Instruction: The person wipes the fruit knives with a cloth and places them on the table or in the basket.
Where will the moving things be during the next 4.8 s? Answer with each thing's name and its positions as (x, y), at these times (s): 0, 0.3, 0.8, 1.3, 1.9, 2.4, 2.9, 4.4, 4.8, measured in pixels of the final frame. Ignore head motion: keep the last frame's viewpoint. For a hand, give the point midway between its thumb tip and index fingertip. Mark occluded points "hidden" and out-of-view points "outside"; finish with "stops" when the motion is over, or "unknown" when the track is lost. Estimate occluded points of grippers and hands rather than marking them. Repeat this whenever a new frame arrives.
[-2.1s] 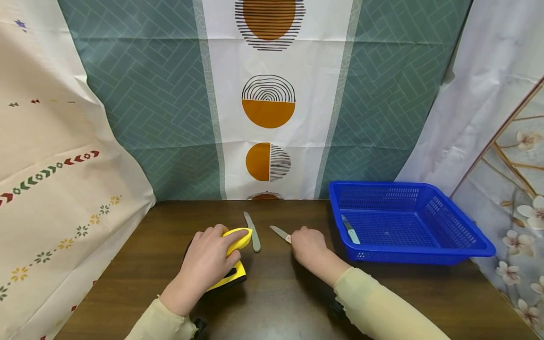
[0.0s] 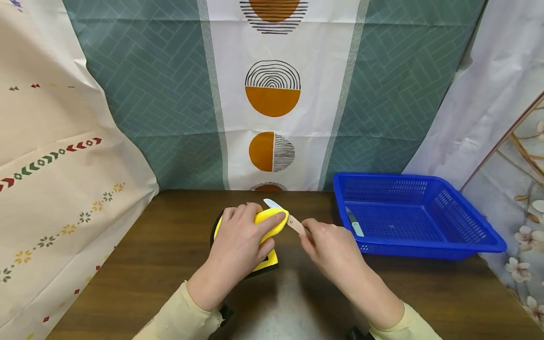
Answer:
yellow scrubbing pad with handle: (253, 239) (254, 241) (254, 239) (245, 234) (234, 229) (229, 226) (249, 237) (246, 235) (239, 232)
left hand: (273, 227) (274, 228) (273, 228) (264, 220) (254, 214) (250, 211) (268, 224) (265, 224) (259, 218)

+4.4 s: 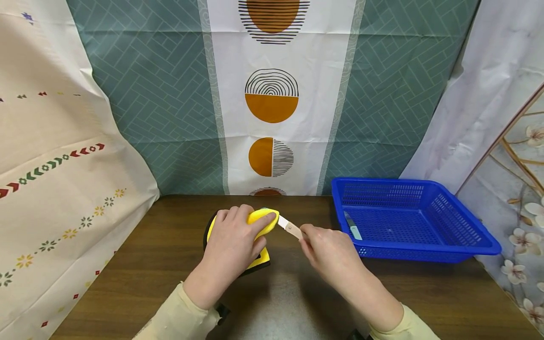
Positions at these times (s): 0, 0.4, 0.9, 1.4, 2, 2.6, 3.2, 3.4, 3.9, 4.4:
yellow scrubbing pad with handle: (246, 238) (239, 235) (231, 232) (235, 233) (253, 244) (255, 247) (249, 242) (247, 240) (240, 236) (233, 233)
left hand: (264, 226) (258, 221) (250, 216) (255, 218) (272, 233) (274, 235) (269, 230) (266, 228) (260, 224) (253, 220)

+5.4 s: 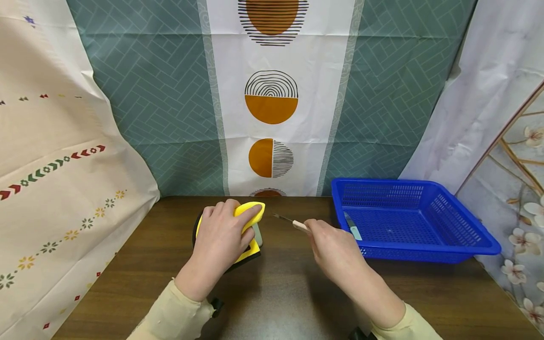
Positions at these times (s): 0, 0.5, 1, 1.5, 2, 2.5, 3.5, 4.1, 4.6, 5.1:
yellow scrubbing pad with handle: (232, 232) (236, 233) (241, 236) (251, 242) (257, 248) (257, 248) (244, 238) (234, 234) (233, 233) (250, 242)
left hand: (253, 218) (255, 219) (260, 223) (270, 230) (276, 236) (277, 235) (263, 225) (253, 219) (254, 218) (270, 229)

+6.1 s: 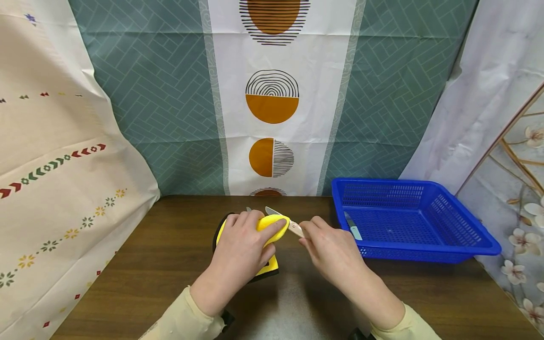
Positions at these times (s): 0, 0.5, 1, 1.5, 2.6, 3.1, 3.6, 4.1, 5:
yellow scrubbing pad with handle: (254, 245) (246, 238) (237, 234) (232, 231) (245, 236) (245, 242) (246, 246) (245, 247) (239, 250)
fruit knife with pale pink handle: (293, 227) (292, 227) (292, 227) (292, 226) (338, 202) (376, 202) (384, 217) (379, 226) (376, 230)
left hand: (273, 233) (266, 226) (256, 220) (251, 216) (261, 221) (263, 226) (264, 232) (263, 234) (256, 237)
right hand: (299, 236) (299, 236) (299, 236) (299, 236) (345, 213) (383, 215) (390, 224) (383, 231) (379, 242)

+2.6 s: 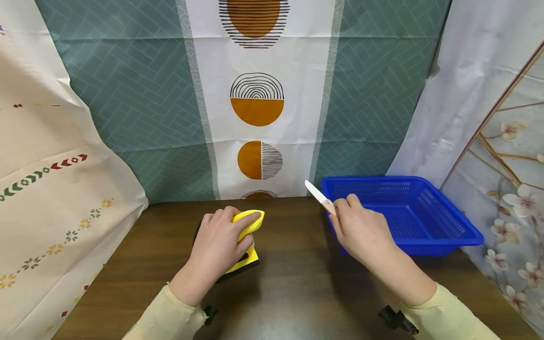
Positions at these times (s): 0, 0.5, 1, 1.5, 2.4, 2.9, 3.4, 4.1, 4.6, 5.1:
yellow scrubbing pad with handle: (234, 241) (235, 246) (235, 251) (234, 252) (229, 255) (220, 256) (211, 252) (205, 249) stops
fruit knife with pale pink handle: (326, 202) (363, 200) (372, 215) (368, 223) stops
left hand: (250, 225) (252, 230) (254, 236) (252, 238) (246, 241) (238, 240) (227, 236) (219, 232) stops
right hand: (332, 213) (370, 213) (378, 221) (372, 228) (369, 239) (369, 217) (336, 200) (278, 220) (259, 233) (249, 239)

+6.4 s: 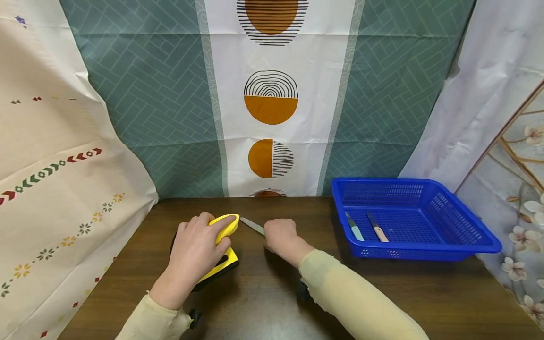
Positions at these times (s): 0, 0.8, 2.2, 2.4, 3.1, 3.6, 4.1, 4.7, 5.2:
yellow scrubbing pad with handle: (212, 246) (213, 247) (243, 240) (243, 240) (252, 248) (250, 248) (238, 240) (228, 236) (243, 243)
fruit knife with sage green handle: (259, 230) (274, 236) (290, 226) (293, 222) (290, 232) stops
left hand: (226, 228) (228, 230) (258, 225) (258, 226) (271, 235) (270, 235) (258, 226) (246, 221) (262, 230)
right hand: (267, 241) (284, 249) (296, 245) (295, 240) (294, 250) stops

